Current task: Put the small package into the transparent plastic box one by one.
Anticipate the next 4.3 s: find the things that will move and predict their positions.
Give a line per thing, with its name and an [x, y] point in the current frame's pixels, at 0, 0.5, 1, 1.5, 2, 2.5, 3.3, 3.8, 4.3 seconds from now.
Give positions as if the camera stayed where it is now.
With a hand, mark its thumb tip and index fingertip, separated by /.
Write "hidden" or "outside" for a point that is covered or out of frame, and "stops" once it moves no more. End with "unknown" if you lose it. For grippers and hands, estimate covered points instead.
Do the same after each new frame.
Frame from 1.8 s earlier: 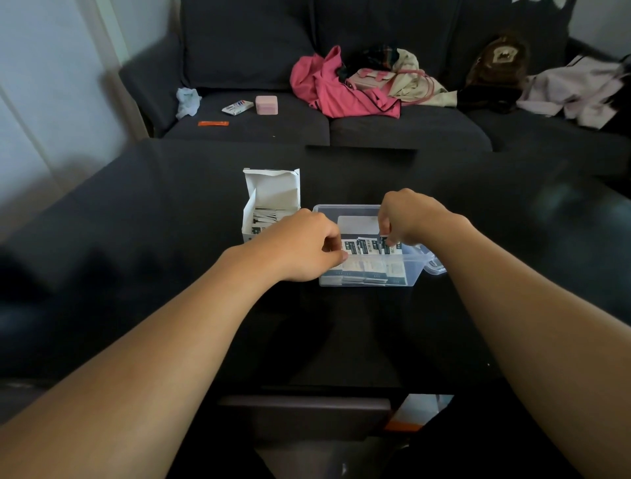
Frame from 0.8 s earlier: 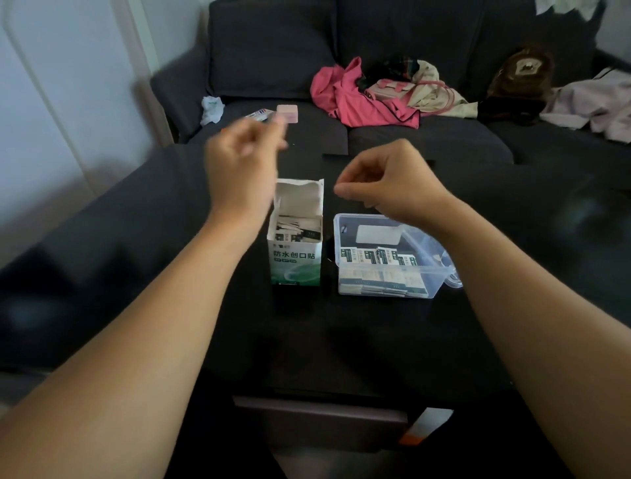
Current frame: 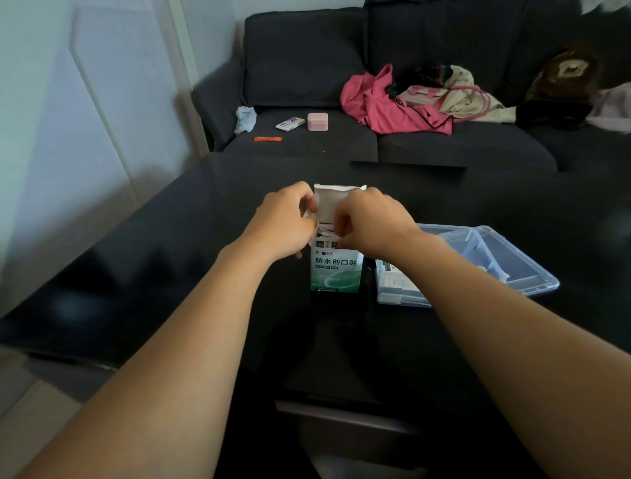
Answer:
stack of wrapped adhesive bandages: hidden hidden hidden [326, 222] [342, 192] [352, 200] [362, 200] [386, 221] [380, 222]
left hand: [307, 217]/[316, 213] [316, 238]/[321, 224] [324, 237]/[323, 228] [328, 237]/[320, 218] [335, 191]/[331, 189] [347, 190]/[357, 190] [379, 213]/[381, 204] [402, 211]/[413, 216] [381, 196]/[405, 216]
right hand: [340, 241]/[337, 233] [341, 234]/[333, 233] [335, 237]/[336, 235] [335, 208]/[338, 211] [353, 168]/[354, 172] [374, 198]/[371, 187] [370, 167]/[365, 157] [381, 181]/[377, 190] [377, 181]/[378, 183]

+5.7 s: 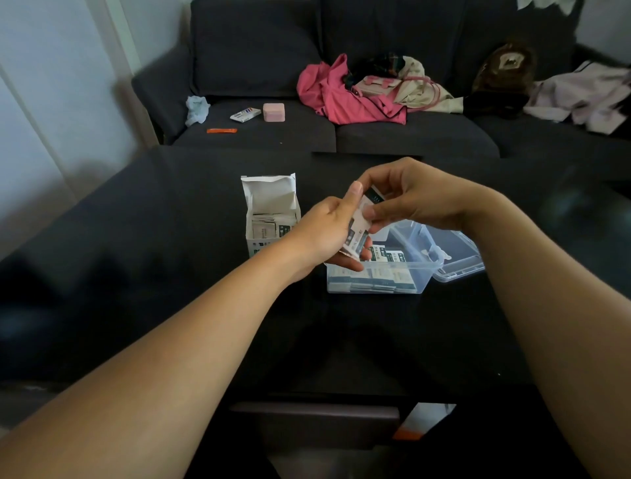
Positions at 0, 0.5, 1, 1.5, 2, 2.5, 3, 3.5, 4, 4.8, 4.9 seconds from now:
stack of wrapped adhesive bandages: [360, 224] [408, 247] [403, 257] [405, 263] [401, 265] [398, 265] [397, 267] stops
left hand: [362, 181]/[369, 215] [358, 259]/[347, 249] [354, 271]/[348, 252] stops
right hand: [369, 214]/[355, 205] [407, 244]/[392, 246] [408, 255]/[384, 246] [409, 257]/[386, 244] [412, 253]/[378, 243] [405, 256]/[377, 245] [386, 261]/[379, 249] [387, 258]/[377, 246] [388, 258]/[382, 248] [377, 260]/[375, 249] [376, 259]/[377, 250]

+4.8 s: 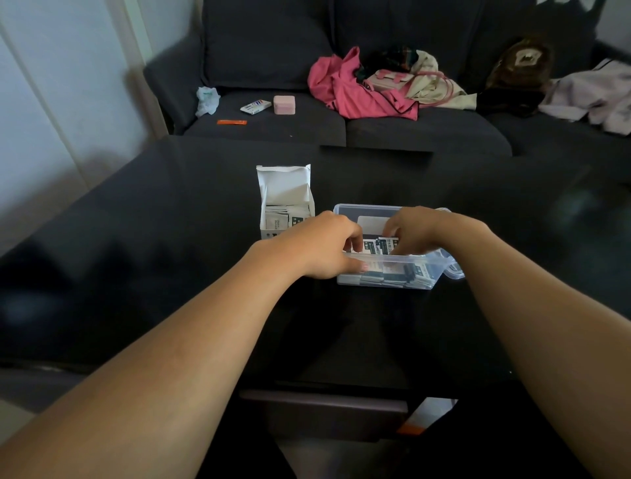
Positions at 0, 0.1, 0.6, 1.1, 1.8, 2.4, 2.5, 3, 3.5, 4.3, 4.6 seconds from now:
stack of wrapped adhesive bandages: hidden hidden hidden hidden hidden hidden hidden [294, 213] [312, 194] [333, 189] [328, 185]
left hand: [367, 265]/[362, 246] [367, 265]/[362, 246] [260, 153]/[260, 134] [263, 209]/[272, 196] [266, 212]/[275, 198] [269, 210]/[276, 197] [270, 209]/[276, 196] [271, 211]/[273, 199] [311, 169]/[307, 163] [342, 214]/[323, 198] [325, 198]/[314, 176]
right hand: [388, 255]/[386, 243] [387, 254]/[388, 245] [296, 197]/[295, 197] [291, 214]/[281, 210] [283, 225]/[283, 225] [287, 218]/[286, 223] [282, 224]/[287, 224] [293, 201]/[288, 194] [325, 178]/[319, 174] [335, 156]/[326, 176] [318, 160]/[317, 186]

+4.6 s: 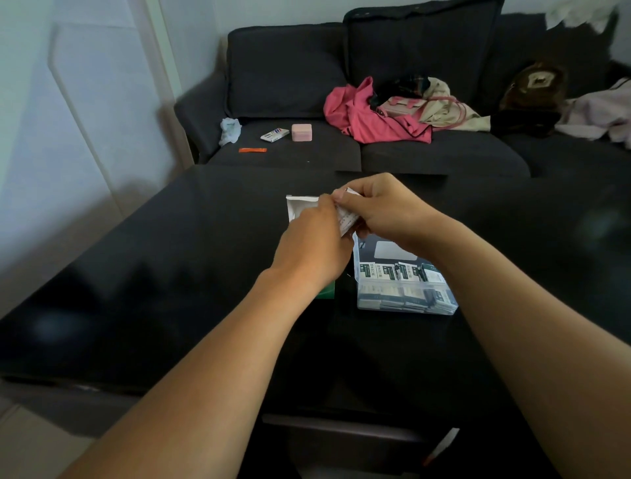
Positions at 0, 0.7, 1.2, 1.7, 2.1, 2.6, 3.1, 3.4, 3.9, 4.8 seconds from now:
stack of wrapped adhesive bandages: [348, 214] [342, 230] [336, 220] [340, 214] [344, 215] [344, 215] [339, 212] [342, 214] [375, 218] [423, 257]
left hand: [345, 227]/[335, 206] [358, 208]/[368, 230] [356, 219]/[353, 216] [345, 215]/[345, 200] [340, 207]/[349, 202] [364, 215]/[367, 206] [351, 232]/[362, 225] [360, 220]/[358, 217] [398, 242]/[374, 217] [388, 266]/[379, 263]
right hand: [339, 192]/[337, 215] [350, 208]/[345, 202] [349, 209]/[354, 197] [358, 207]/[360, 198] [367, 205]/[359, 201] [348, 167]/[346, 181] [329, 193]/[323, 199] [337, 184]/[330, 186] [378, 210]/[372, 213] [415, 244]/[415, 252]

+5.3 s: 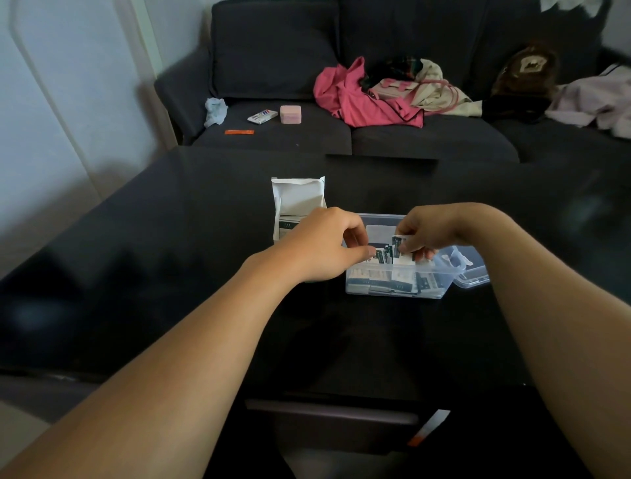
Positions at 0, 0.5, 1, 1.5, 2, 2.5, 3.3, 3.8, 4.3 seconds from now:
left hand: [376, 249]/[369, 246] [375, 246]/[368, 244] [374, 248]/[367, 245] [374, 247]/[367, 245] [374, 247]/[366, 244] [285, 161]/[282, 150] [284, 216]/[293, 213] [285, 220]/[294, 215] [294, 224]/[290, 205]
right hand: [403, 249]/[402, 255] [407, 256]/[387, 244] [383, 259]/[385, 239] [392, 268]/[383, 238] [391, 264]/[387, 241] [325, 193]/[326, 194] [304, 230]/[297, 227] [315, 220]/[307, 214] [304, 227]/[306, 220]

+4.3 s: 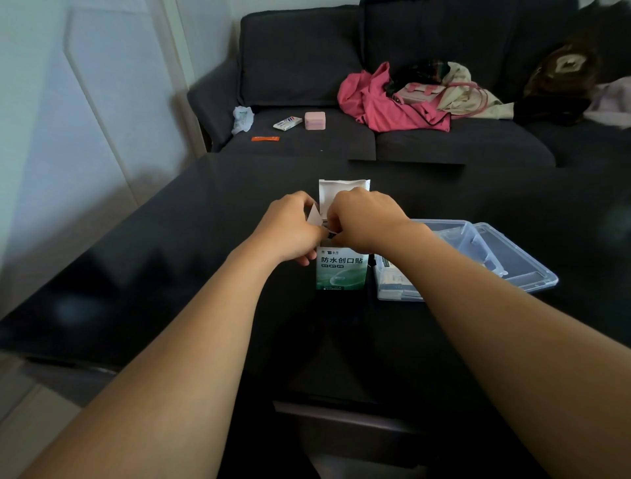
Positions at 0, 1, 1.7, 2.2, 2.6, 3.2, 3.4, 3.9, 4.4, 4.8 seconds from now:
stack of wrapped adhesive bandages: hidden hidden [345, 201] [352, 200] [349, 205] [358, 206] [355, 209] [353, 207] [350, 203] [341, 197]
left hand: [324, 230]/[320, 211] [318, 230]/[318, 207] [324, 209]/[316, 176] [352, 193]/[360, 211] [348, 192]/[366, 214] [357, 220]/[380, 237] [356, 227]/[379, 242] [350, 184]/[369, 211] [348, 166]/[353, 195] [339, 166]/[352, 169]
right hand: [333, 233]/[335, 226] [335, 232]/[331, 226] [351, 183]/[347, 175] [358, 185]/[355, 180] [368, 199]/[356, 168] [382, 185]/[367, 162] [373, 189]/[364, 172] [371, 195]/[364, 169] [349, 165]/[369, 204] [365, 146]/[352, 206]

